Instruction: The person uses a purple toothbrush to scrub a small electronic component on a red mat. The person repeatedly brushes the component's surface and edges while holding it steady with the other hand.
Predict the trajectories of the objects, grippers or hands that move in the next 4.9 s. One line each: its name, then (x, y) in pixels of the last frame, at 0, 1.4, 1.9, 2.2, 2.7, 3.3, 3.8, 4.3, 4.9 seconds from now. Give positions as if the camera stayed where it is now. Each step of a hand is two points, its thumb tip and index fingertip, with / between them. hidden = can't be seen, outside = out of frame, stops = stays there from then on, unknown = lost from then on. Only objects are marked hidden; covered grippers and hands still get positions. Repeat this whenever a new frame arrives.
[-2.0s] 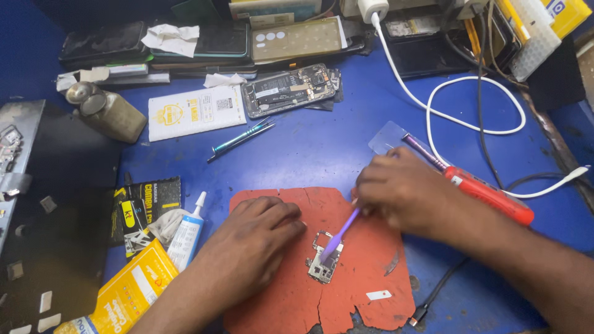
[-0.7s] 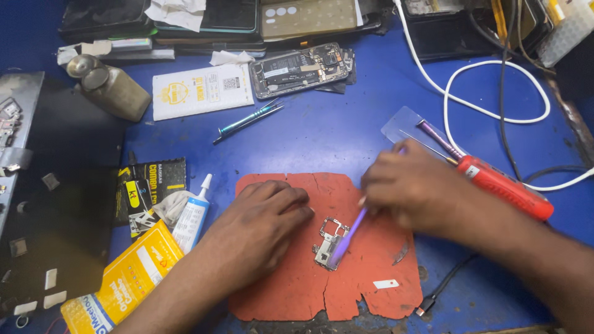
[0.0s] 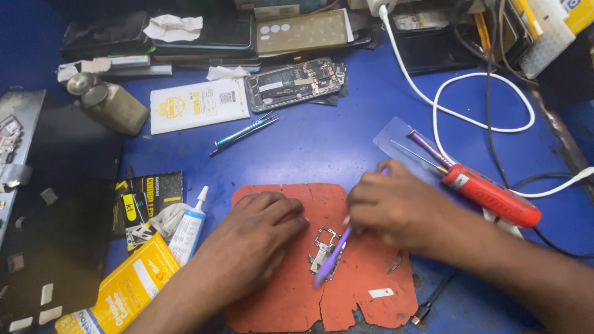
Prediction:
purple toothbrush: (350, 228) (344, 235) (359, 203) (358, 207) (345, 235) (345, 234) (358, 208) (348, 226) (358, 207)
right hand: (370, 218)/(361, 219) (363, 224)/(360, 225) (363, 204)/(359, 206) (368, 210)/(361, 211) (371, 226)/(359, 226) (371, 223)/(359, 223) (369, 218)/(360, 216) (373, 222)/(366, 221) (368, 216)/(366, 214)

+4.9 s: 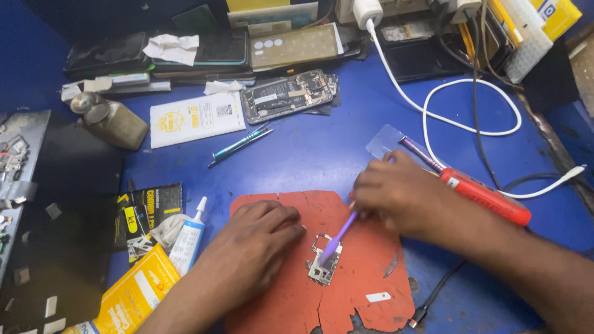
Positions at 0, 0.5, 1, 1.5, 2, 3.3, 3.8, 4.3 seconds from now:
purple toothbrush: (355, 212) (347, 232) (357, 210) (346, 234) (354, 215) (356, 210) (344, 236) (357, 208)
right hand: (366, 221)/(362, 219) (365, 229)/(362, 227) (365, 216)/(357, 212) (365, 227)/(362, 227) (368, 221)/(360, 220) (363, 211)/(357, 212) (365, 223)/(361, 227) (363, 209)/(355, 209)

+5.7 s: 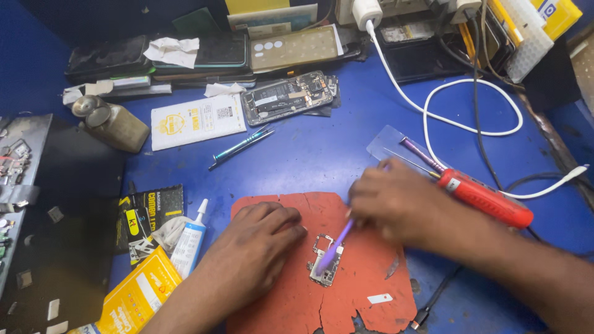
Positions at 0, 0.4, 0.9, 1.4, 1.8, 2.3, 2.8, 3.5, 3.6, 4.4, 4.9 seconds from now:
purple toothbrush: (350, 223) (344, 238) (357, 213) (344, 237) (344, 239) (353, 218) (352, 222) (358, 211) (352, 223) stops

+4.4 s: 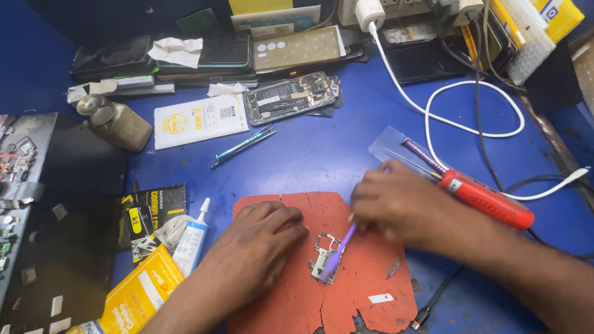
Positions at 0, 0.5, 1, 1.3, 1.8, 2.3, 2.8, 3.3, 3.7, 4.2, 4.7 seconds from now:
purple toothbrush: (354, 225) (352, 226) (355, 219) (354, 220) (347, 237) (355, 216) (345, 240) (357, 216) (358, 212) (346, 238) (356, 213)
right hand: (369, 228)/(365, 229) (375, 226)/(366, 225) (368, 225)/(363, 224) (374, 227)/(358, 224) (369, 228)/(363, 231) (364, 222)/(361, 222) (365, 231)/(356, 231) (368, 222)/(364, 222) (367, 212)/(360, 214) (366, 227)/(363, 231) (369, 218)/(360, 219)

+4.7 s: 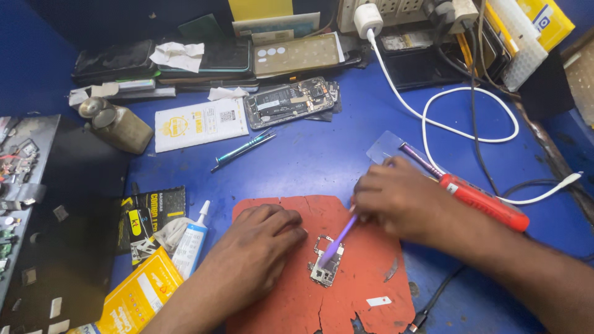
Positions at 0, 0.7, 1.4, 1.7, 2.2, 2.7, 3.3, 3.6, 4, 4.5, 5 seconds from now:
purple toothbrush: (355, 216) (347, 235) (347, 233) (354, 218) (346, 238) (358, 211) (354, 217) (345, 239) (358, 213) (344, 242) (358, 212)
right hand: (367, 221)/(358, 223) (368, 228)/(360, 227) (372, 229)/(366, 231) (370, 224)/(363, 224) (364, 235)/(365, 233) (368, 214)/(356, 216) (366, 226)/(359, 223) (362, 232)/(359, 231) (366, 216)/(355, 217) (366, 230)/(361, 234) (365, 216)/(358, 217)

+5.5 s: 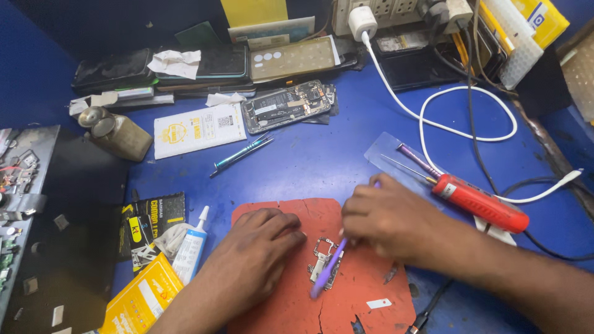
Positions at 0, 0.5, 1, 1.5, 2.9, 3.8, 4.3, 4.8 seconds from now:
purple toothbrush: (344, 240) (357, 214) (344, 243) (357, 225) (358, 217) (300, 263) (285, 263) (277, 262)
left hand: (279, 259)/(297, 239) (279, 261)/(296, 239) (283, 259)/(299, 240) (286, 261)/(304, 239) (285, 260)/(303, 239) (280, 269)/(284, 258) (287, 264)/(291, 256) (274, 263)/(276, 256)
right hand: (370, 230)/(362, 233) (367, 216)/(358, 217) (362, 233)/(356, 234) (376, 226)/(367, 226) (364, 217)/(353, 220) (391, 158)/(386, 138) (453, 96)/(451, 85) unknown

